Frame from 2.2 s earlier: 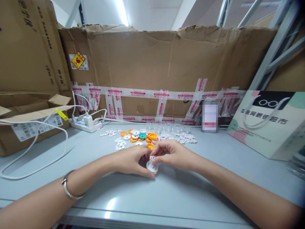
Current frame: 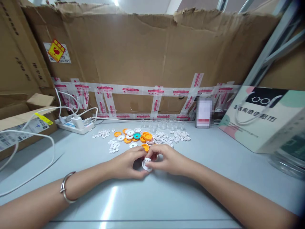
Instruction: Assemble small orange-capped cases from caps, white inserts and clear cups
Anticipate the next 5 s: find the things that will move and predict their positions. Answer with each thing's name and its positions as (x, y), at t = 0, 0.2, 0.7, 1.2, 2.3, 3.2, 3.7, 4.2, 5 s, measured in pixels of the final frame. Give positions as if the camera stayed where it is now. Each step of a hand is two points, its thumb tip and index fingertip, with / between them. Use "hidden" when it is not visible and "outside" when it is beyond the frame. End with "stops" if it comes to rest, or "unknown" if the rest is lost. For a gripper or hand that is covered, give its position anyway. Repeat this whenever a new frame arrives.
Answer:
orange-and-white cap with white basket insert: (147, 165) (148, 167) (146, 168) (146, 167) (140, 151) (136, 153) (138, 158) (139, 156) (139, 154)
clear plastic cup: hidden hidden hidden (185, 122) (141, 141) (138, 146) (139, 150) (141, 147) (143, 146)
left hand: (148, 171)/(153, 164) (148, 175)/(152, 167) (147, 177)/(148, 168) (147, 177)/(149, 165) (142, 156)/(148, 151) (142, 157)/(144, 159) (142, 163)/(145, 165) (142, 159)/(148, 160) (140, 154)/(151, 152)
right hand: (147, 166)/(148, 164) (150, 158)/(150, 154) (180, 127)/(181, 123) (183, 122)/(185, 118) (144, 143)/(144, 133) (138, 152)/(138, 140) (142, 152)/(138, 144) (143, 146)/(140, 141) (142, 148)/(146, 144)

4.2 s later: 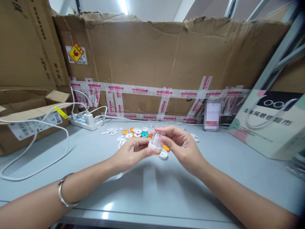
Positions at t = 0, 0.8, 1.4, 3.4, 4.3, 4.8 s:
orange-and-white cap with white basket insert: (155, 147) (154, 145) (153, 143) hidden hidden (236, 139)
clear plastic cup: (157, 138) (158, 138) (155, 134) hidden hidden (238, 135)
small white stem piece: hidden hidden hidden hidden (112, 129) (147, 156)
left hand: (157, 150)/(163, 153) (155, 146)/(165, 145) (154, 143)/(161, 141) (112, 124)/(113, 126) (110, 127)/(111, 130) (149, 156)/(147, 157)
right hand: (160, 137)/(156, 132) (159, 139)/(162, 136) (160, 134)/(155, 129) (229, 133)/(236, 129) (212, 115)/(212, 110) (177, 125)/(174, 122)

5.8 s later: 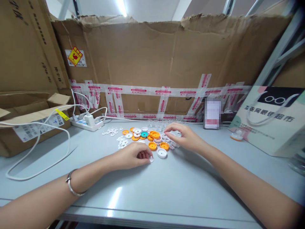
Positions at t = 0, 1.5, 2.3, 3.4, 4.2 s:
left hand: (151, 161)/(152, 159) (150, 159)/(151, 162) (151, 165)/(153, 156) (103, 142)/(104, 144) (135, 147)/(134, 148)
right hand: (167, 133)/(165, 135) (166, 138)/(161, 140) (159, 152)/(157, 151) (150, 165)/(148, 156) (150, 165)/(149, 156)

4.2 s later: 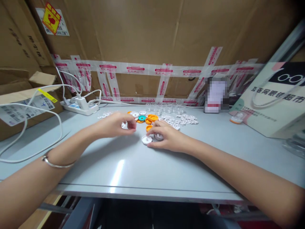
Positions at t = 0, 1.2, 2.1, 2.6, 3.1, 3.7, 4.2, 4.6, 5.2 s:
small white gear: (134, 130) (144, 136) (145, 137) (145, 138) (147, 139) (146, 140) (146, 140) (146, 140) hidden
left hand: (132, 130)/(131, 130) (144, 140)/(144, 138) (141, 139)/(147, 141) (142, 141)/(146, 141) (142, 143)/(147, 142) (141, 146)/(148, 144) (140, 146)/(147, 146) (140, 145)/(149, 145) (117, 123)/(118, 123)

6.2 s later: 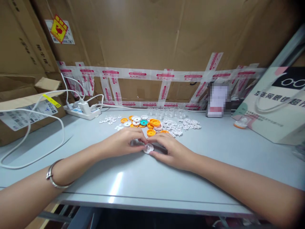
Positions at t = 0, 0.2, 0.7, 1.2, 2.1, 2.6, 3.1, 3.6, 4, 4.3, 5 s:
small white gear: hidden hidden hidden hidden hidden (123, 131) (149, 140) (151, 145) (149, 148) stops
left hand: (146, 147)/(147, 147) (145, 147)/(148, 148) (142, 148)/(148, 150) (138, 151)/(147, 153) (120, 130)/(121, 130) (122, 132)/(123, 133) (147, 141)/(150, 142) (144, 152)/(147, 142) (148, 154)/(149, 148) stops
right hand: (151, 154)/(145, 144) (151, 154)/(146, 143) (151, 154)/(147, 141) (150, 154)/(147, 144) (150, 153)/(146, 140) (154, 144)/(150, 136) (153, 144)/(150, 140) (156, 146)/(152, 148) (154, 150)/(150, 151) (153, 151)/(151, 153) (156, 152)/(149, 153)

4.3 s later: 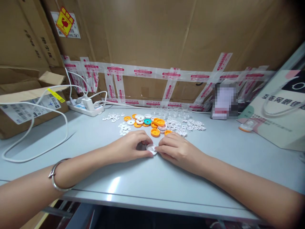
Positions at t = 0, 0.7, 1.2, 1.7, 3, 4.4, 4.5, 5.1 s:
orange round cap: (155, 133) (155, 133) (155, 133) (155, 133) (158, 135) (151, 140) (151, 141) (154, 144)
left hand: (154, 155)/(153, 148) (154, 155)/(154, 147) (154, 157)/(155, 146) (153, 148)/(154, 142) (157, 130)/(155, 134) (150, 137)/(148, 139) (150, 138)/(149, 140) (151, 142)/(151, 145)
right hand: (160, 151)/(156, 152) (163, 153)/(155, 153) (175, 128)/(171, 126) (173, 147)/(170, 143) (163, 135)/(161, 132) (156, 158)/(160, 140) (156, 157)/(161, 140) (154, 153)/(161, 138)

